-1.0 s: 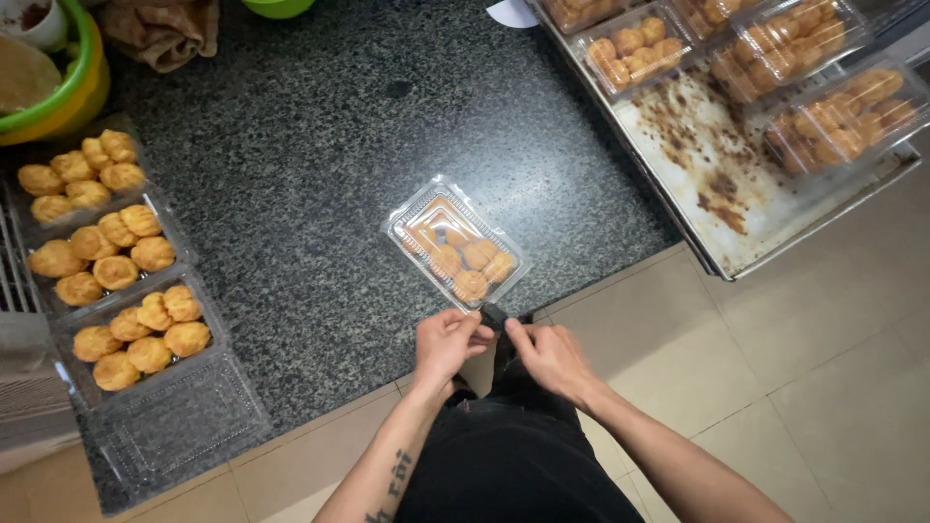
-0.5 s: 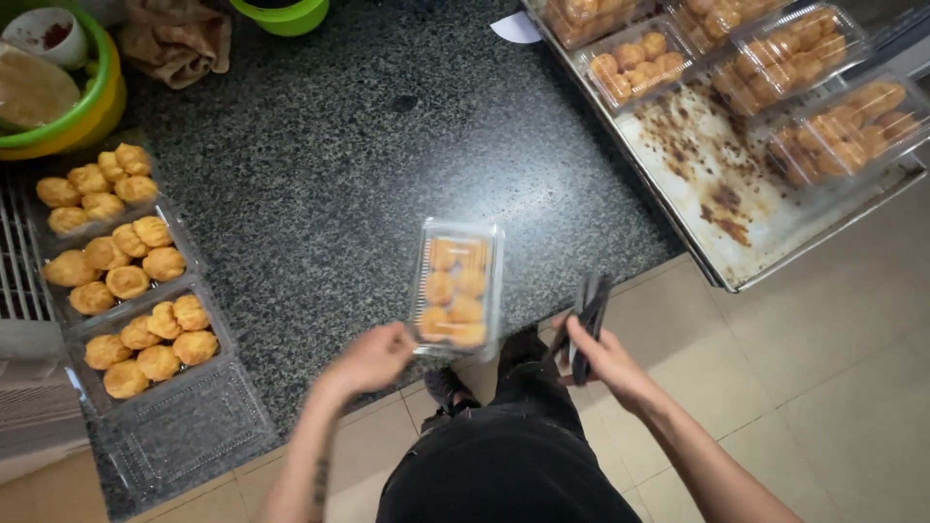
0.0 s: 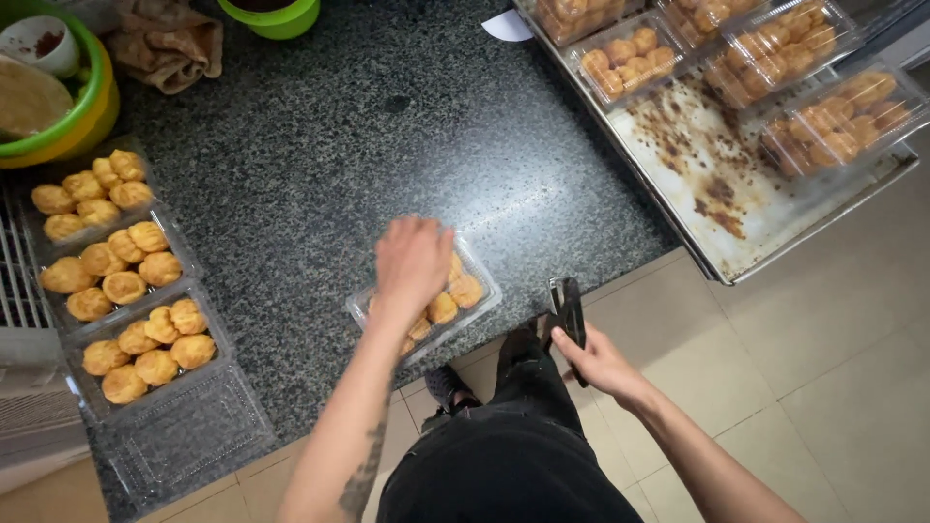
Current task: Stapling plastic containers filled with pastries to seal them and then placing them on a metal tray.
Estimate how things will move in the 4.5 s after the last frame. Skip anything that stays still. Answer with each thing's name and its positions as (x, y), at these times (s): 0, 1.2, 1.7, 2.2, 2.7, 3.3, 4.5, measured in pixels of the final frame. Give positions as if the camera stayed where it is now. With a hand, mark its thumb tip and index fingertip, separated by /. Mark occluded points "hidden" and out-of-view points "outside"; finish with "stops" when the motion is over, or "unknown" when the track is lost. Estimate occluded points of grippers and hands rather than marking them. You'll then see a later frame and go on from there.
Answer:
clear plastic container of pastries: (426, 301) (414, 322) (411, 319) (416, 323) (432, 292) (491, 246) (680, 3)
black stapler: (571, 328) (519, 338) (511, 337) (542, 310) (496, 287) (586, 208) (764, 62)
left hand: (450, 238)/(439, 237) (496, 306)/(489, 316) (490, 310)/(482, 322) (328, 309)/(313, 311) (413, 316)/(372, 294) (458, 293)/(439, 300) (628, 45)/(587, 58)
right hand: (552, 327)/(553, 339) (519, 329)/(538, 360) (513, 329)/(535, 364) (556, 293)/(525, 327) (508, 261)/(492, 312) (605, 182)/(559, 213) (808, 46)/(735, 40)

